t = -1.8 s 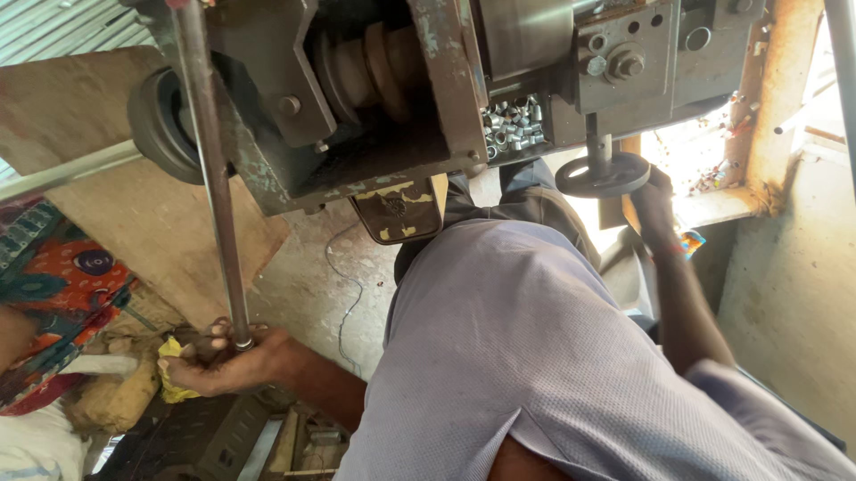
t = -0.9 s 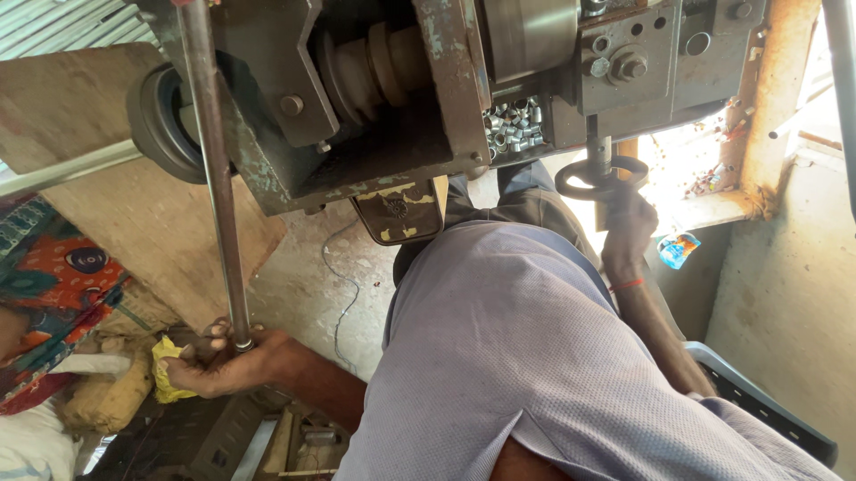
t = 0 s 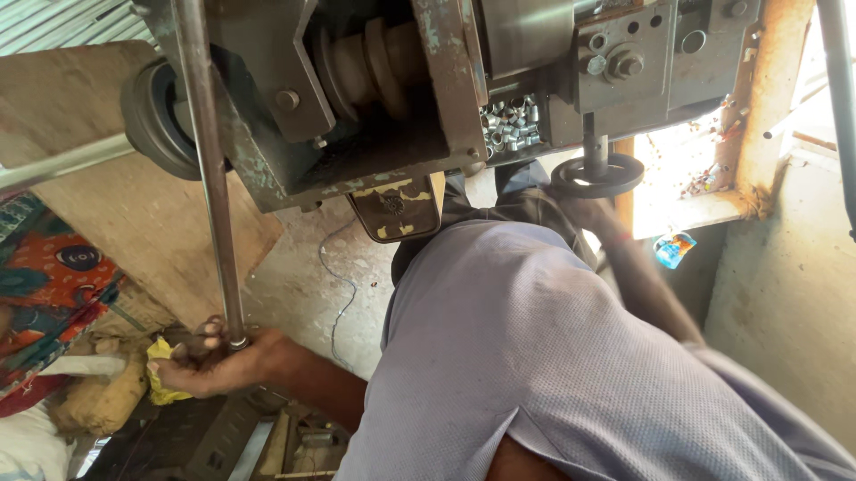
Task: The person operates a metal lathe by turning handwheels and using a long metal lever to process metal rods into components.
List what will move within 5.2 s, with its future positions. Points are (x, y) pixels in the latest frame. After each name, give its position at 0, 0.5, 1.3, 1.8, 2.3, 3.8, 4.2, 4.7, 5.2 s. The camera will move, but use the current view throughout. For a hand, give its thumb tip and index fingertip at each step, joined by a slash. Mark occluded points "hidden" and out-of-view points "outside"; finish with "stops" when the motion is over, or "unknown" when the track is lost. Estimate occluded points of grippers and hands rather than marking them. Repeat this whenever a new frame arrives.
right hand: (562, 186)/(566, 182) (573, 194)/(569, 196) (651, 177)/(614, 203) (597, 198)/(588, 198) (562, 187)/(567, 176) (563, 176)/(564, 184) (568, 200)/(568, 199) (570, 192)/(567, 186) (600, 183)/(582, 189)

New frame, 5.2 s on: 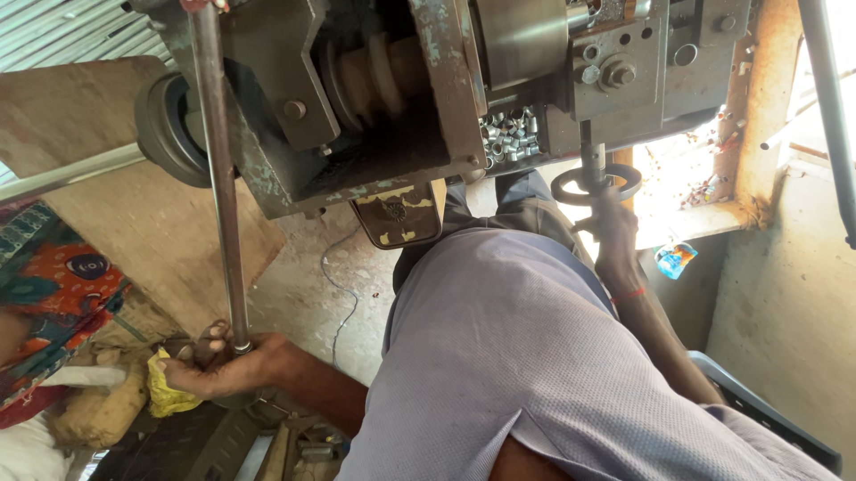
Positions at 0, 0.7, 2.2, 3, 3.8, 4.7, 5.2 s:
left hand: (165, 372)/(192, 351) (163, 372)/(190, 353) (160, 367)/(191, 354) (160, 373)/(191, 355) (190, 377)/(205, 355) (158, 373)/(188, 357) (159, 376)/(190, 358)
right hand: (599, 193)/(582, 199) (674, 183)/(633, 216) (588, 194)/(587, 180) (672, 186)/(622, 216) (570, 189)/(571, 182) (619, 191)/(595, 202) (655, 185)/(617, 212)

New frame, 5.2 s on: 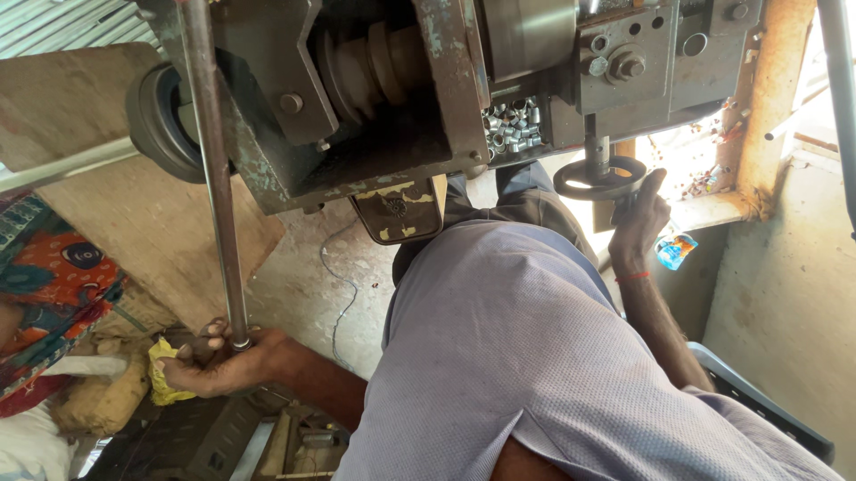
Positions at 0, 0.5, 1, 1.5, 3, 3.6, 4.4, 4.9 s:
left hand: (159, 370)/(189, 352) (178, 363)/(178, 351) (202, 347)/(180, 363) (157, 368)/(189, 351) (182, 368)/(213, 350) (158, 369)/(188, 353) (159, 369)/(188, 350) (167, 372)/(180, 351)
right hand: (659, 177)/(619, 204) (610, 192)/(597, 190) (566, 185)/(569, 178) (573, 185)/(569, 185) (572, 177)/(576, 151) (584, 183)/(579, 179) (679, 179)/(628, 205) (601, 181)/(593, 175)

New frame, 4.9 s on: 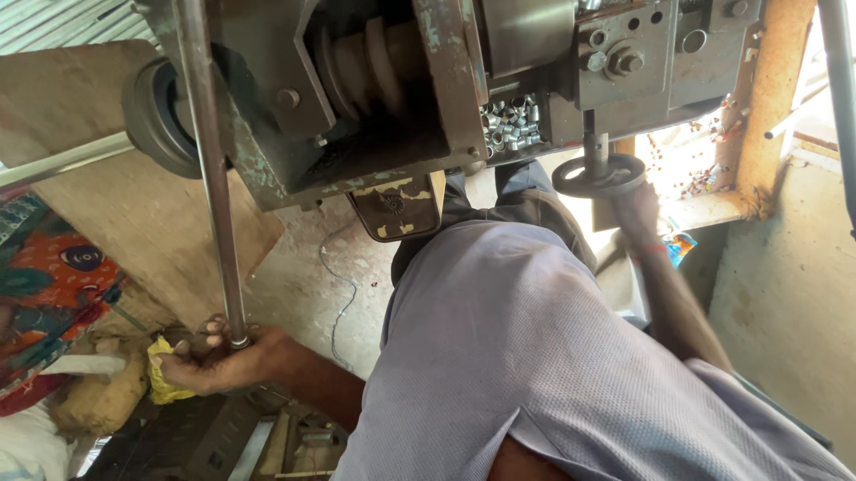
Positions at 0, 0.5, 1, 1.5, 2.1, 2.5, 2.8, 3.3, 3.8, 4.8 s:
left hand: (165, 370)/(178, 349) (205, 340)/(163, 356) (154, 367)/(182, 349) (154, 369)/(182, 348) (165, 376)/(183, 347) (165, 368)/(190, 348) (167, 373)/(186, 350) (154, 366)/(181, 350) (155, 367)/(183, 351) (176, 368)/(199, 347)
right hand: (600, 179)/(593, 173) (571, 176)/(572, 172) (574, 188)/(573, 183) (661, 174)/(613, 184) (555, 178)/(563, 186) (567, 199)/(562, 195) (564, 182)/(571, 173) (571, 188)/(568, 188) (663, 170)/(614, 199) (577, 174)/(574, 163)

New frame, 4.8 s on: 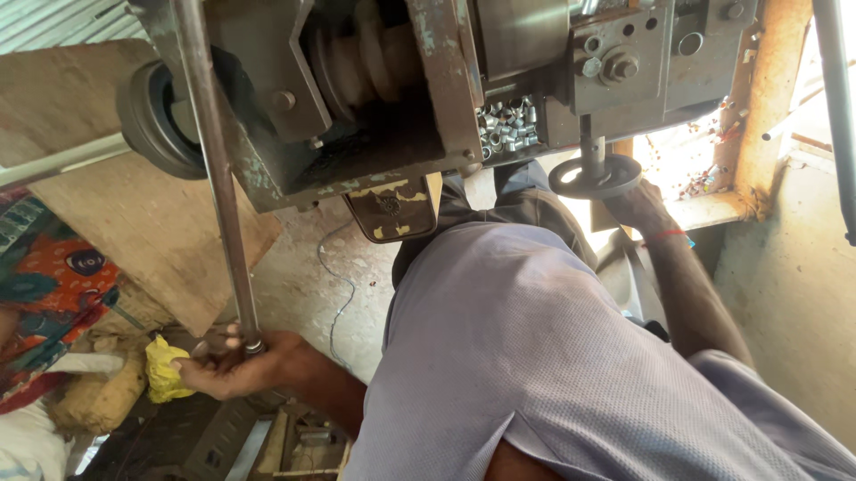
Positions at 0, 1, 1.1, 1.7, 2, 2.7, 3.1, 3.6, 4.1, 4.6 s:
left hand: (172, 369)/(196, 347) (150, 365)/(177, 349) (152, 364)/(180, 346) (150, 367)/(177, 351) (168, 363)/(174, 352) (148, 366)/(175, 350) (147, 365)/(183, 351) (148, 368)/(178, 348) (151, 366)/(171, 348) (155, 369)/(181, 348)
right hand: (575, 176)/(572, 164) (654, 177)/(613, 173) (658, 172)/(610, 180) (579, 177)/(578, 181) (565, 206)/(566, 200) (595, 182)/(591, 168) (626, 185)/(598, 189) (647, 178)/(610, 205) (609, 186)/(596, 191) (559, 182)/(557, 159)

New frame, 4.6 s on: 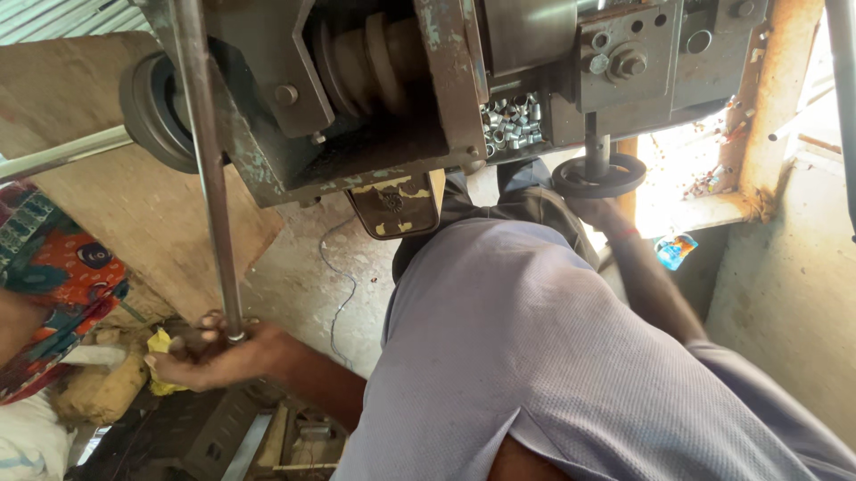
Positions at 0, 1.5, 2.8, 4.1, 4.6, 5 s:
left hand: (157, 363)/(183, 342) (151, 357)/(181, 343) (150, 357)/(180, 341) (181, 349)/(168, 339) (147, 358)/(178, 344) (154, 360)/(184, 340)
right hand: (562, 181)/(561, 158) (560, 179)/(566, 186) (602, 182)/(582, 186) (574, 192)/(567, 185) (590, 190)/(581, 170) (577, 199)/(574, 190)

